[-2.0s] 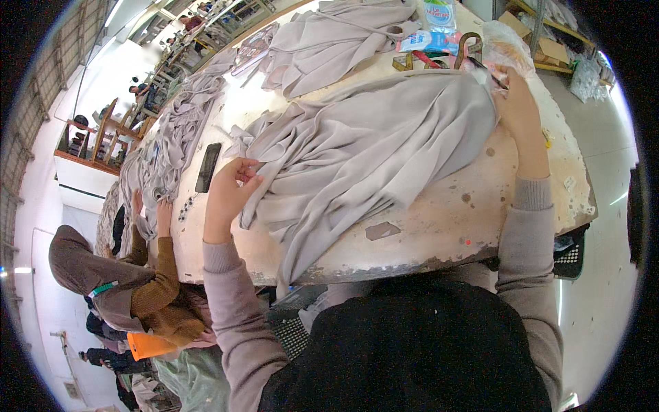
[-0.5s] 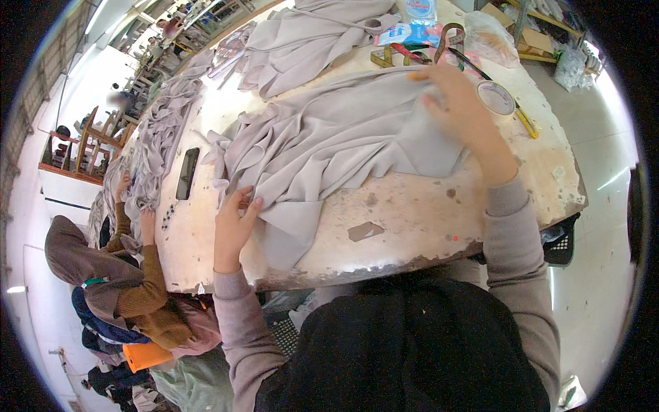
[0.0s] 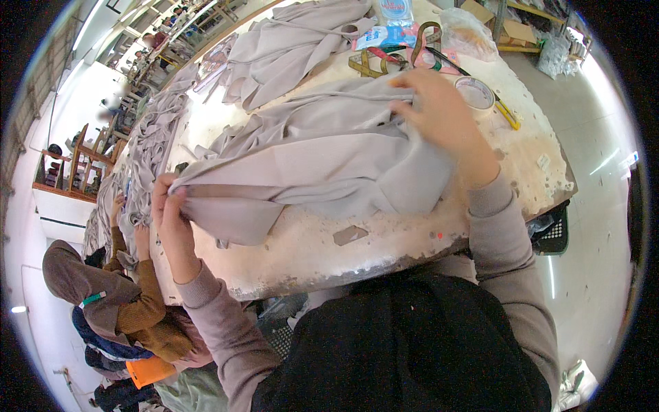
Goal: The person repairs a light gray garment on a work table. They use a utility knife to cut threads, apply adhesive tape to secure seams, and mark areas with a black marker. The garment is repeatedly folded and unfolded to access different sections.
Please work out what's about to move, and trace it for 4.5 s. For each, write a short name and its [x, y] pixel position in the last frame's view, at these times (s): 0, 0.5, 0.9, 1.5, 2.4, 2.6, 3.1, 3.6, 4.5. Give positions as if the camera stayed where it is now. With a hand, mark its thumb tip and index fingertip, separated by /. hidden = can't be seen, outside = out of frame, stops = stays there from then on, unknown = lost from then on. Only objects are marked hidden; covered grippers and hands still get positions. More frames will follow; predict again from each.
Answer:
light gray garment: [324, 165] [337, 156] [321, 159] [340, 142] [357, 167] [336, 172] [314, 178] [309, 175] [308, 169]
orange thread snips: [398, 81] [359, 105] [323, 128] hidden hidden [380, 77] hidden hidden [340, 185]
left hand: [186, 191]/[186, 183] [300, 156]/[292, 155] [316, 193]/[312, 176] [198, 154]/[196, 137] [311, 185]/[316, 183] [306, 180]/[317, 184] [291, 191]/[295, 192] [286, 179]/[292, 174] [328, 202]/[326, 187]
right hand: [391, 116]/[393, 88] [398, 126]/[397, 117] [343, 145]/[327, 133] [494, 52]/[477, 42] [492, 49]/[491, 42] [386, 107]/[383, 82] [359, 162]/[370, 165] [372, 149]/[384, 146] [343, 195]/[348, 188]

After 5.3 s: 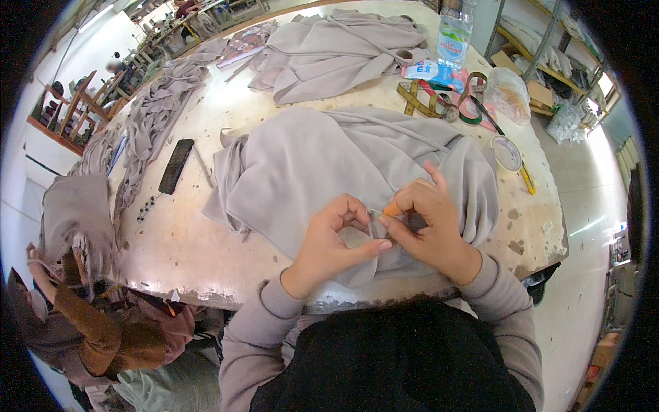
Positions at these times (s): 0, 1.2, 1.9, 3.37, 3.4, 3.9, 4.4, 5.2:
light gray garment: [355, 187] [358, 188] [366, 182] [391, 183] [392, 181] [373, 189] [368, 196] [367, 191]
orange thread snips: [391, 209] [483, 128] [493, 137] [491, 152] [502, 148] hidden hidden hidden
left hand: [379, 235]/[368, 227] [355, 225]/[362, 221] [360, 229]/[360, 212] [296, 205]/[304, 185] [288, 201]/[295, 181] [354, 227]/[351, 226] [322, 215]/[330, 207] [355, 229]/[356, 225]
right hand: [383, 226]/[390, 214] [461, 146]/[469, 123] [505, 134]/[490, 139] [493, 154]/[482, 153] [506, 152]/[494, 148] [392, 216]/[392, 195] [482, 140]/[471, 136] [394, 204]/[395, 214]

